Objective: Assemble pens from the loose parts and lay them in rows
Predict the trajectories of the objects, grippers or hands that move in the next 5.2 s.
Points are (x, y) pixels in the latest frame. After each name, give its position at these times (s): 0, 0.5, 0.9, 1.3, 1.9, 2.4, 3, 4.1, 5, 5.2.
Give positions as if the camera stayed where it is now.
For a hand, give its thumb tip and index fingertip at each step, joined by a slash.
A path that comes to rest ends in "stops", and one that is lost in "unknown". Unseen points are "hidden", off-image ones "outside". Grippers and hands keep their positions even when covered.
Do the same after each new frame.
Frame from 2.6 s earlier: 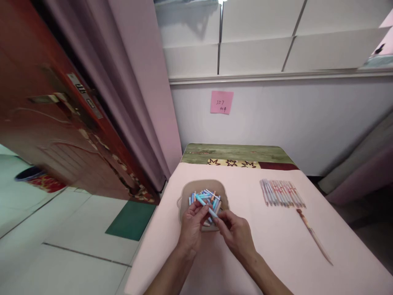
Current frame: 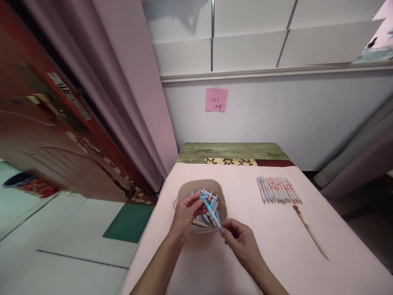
light blue pen: (216, 219) (219, 222) (222, 223) (219, 214) (199, 210) (194, 206) (214, 205) (213, 211) (199, 219) (194, 221)
turquoise pen grip section: (208, 207) (211, 209) (214, 210) (207, 206) (192, 202) (182, 198) (184, 199) (180, 201) (193, 203) (168, 194)
left hand: (204, 199)/(205, 194) (208, 201)/(208, 195) (199, 198)/(197, 196) (203, 208)/(203, 202) (200, 204)/(202, 202) (191, 198)/(190, 196) (189, 198)/(189, 197) (183, 200)/(186, 197) (197, 207)/(190, 192) (178, 197)/(172, 189)
right hand: (221, 228)/(219, 232) (223, 230)/(221, 234) (227, 231)/(225, 236) (223, 218)/(222, 217) (204, 213)/(206, 222) (200, 211)/(204, 206) (217, 208)/(220, 210) (217, 212)/(217, 213) (202, 206)/(200, 204) (201, 204)/(201, 204)

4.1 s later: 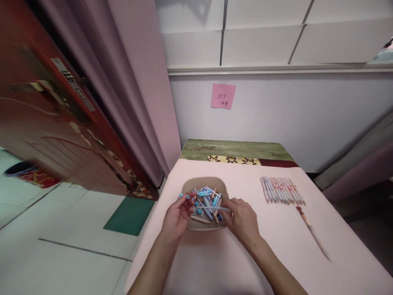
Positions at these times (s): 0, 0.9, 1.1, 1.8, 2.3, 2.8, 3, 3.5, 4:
light blue pen: (221, 209) (208, 216) (205, 219) stops
turquoise pen grip section: (185, 197) (200, 200) (174, 190) (183, 199) (202, 205) (182, 198) (177, 197) (178, 196) (187, 197)
left hand: (189, 196)/(191, 193) (204, 204)/(196, 188) (184, 193)/(178, 185) (183, 200)/(185, 195) (200, 204)/(203, 201) (181, 199)/(184, 196) (174, 197)/(177, 194) (175, 197)/(178, 193) (187, 197)/(188, 194)
right hand: (223, 210)/(222, 210) (209, 203)/(205, 201) (207, 201)/(206, 201) (213, 197)/(212, 194) (209, 205)/(206, 204) (203, 197)/(202, 196) (200, 205)/(197, 207) (195, 213)/(196, 210) (204, 201)/(202, 201)

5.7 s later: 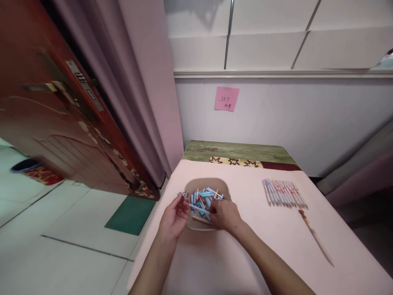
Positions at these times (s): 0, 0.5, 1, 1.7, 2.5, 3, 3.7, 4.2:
light blue pen: (201, 211) (224, 204) (231, 203) (234, 205) (227, 205) (224, 206) (242, 216) (246, 215)
turquoise pen grip section: (184, 194) (197, 192) (213, 193) (216, 193) (217, 195) (217, 193) (236, 199) (241, 199)
left hand: (182, 196)/(183, 192) (197, 193)/(199, 191) (216, 197)/(213, 195) (220, 196)/(218, 194) (222, 198)/(219, 196) (223, 201)/(218, 196) (203, 215)/(207, 216) (202, 212)/(209, 206)
right hand: (214, 213)/(213, 213) (226, 209)/(224, 207) (236, 210)/(233, 206) (232, 211)/(233, 205) (231, 213)/(230, 222) (225, 215)/(224, 220) (236, 217)/(232, 218) (240, 217)/(237, 219)

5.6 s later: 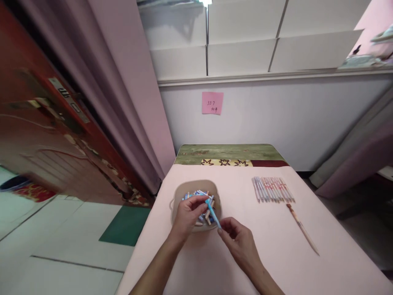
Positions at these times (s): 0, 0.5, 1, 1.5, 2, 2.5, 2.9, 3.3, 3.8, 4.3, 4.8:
light blue pen: (215, 217) (270, 214) (296, 219) (296, 219) (294, 218) (297, 227) stops
turquoise pen grip section: (209, 206) (266, 201) (290, 209) (291, 209) (289, 210) stops
left hand: (209, 204)/(209, 198) (212, 218)/(212, 213) (224, 230)/(222, 226) (201, 227)/(199, 219) (188, 227)/(198, 225) (186, 207)/(188, 206) (204, 200)/(209, 195) (184, 200)/(187, 194) (201, 191)/(201, 183) (203, 192)/(206, 184) (188, 202)/(192, 201)
right hand: (218, 229)/(218, 229) (275, 226)/(274, 224) (303, 228)/(299, 226) (304, 227)/(308, 228) (296, 220)/(301, 221) (230, 198)/(230, 198) (231, 204)/(231, 207) (226, 206)/(224, 208) (203, 200)/(202, 200) (205, 199)/(202, 196) (224, 199)/(223, 201)

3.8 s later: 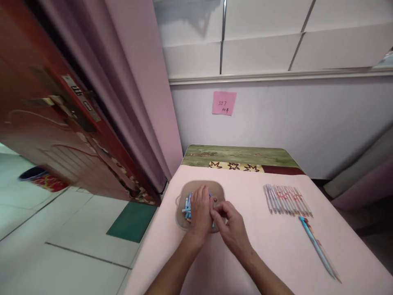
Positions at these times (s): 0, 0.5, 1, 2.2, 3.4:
left hand: (210, 199)/(211, 189) (212, 199)/(215, 190) (196, 207)/(200, 206) (198, 203)/(200, 205) unknown
right hand: (214, 210)/(213, 210) (217, 209)/(213, 206) (237, 211)/(235, 211) (236, 219)/(235, 225) (245, 225)/(244, 230)

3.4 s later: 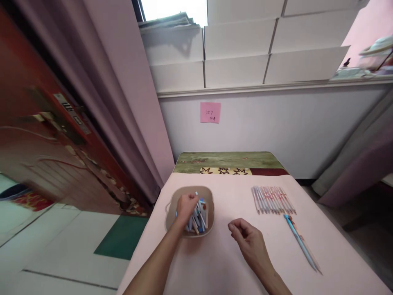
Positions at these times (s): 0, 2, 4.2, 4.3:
right hand: (229, 226)/(229, 231) (206, 214)/(206, 217) (212, 214)/(209, 213) (211, 214)/(209, 213)

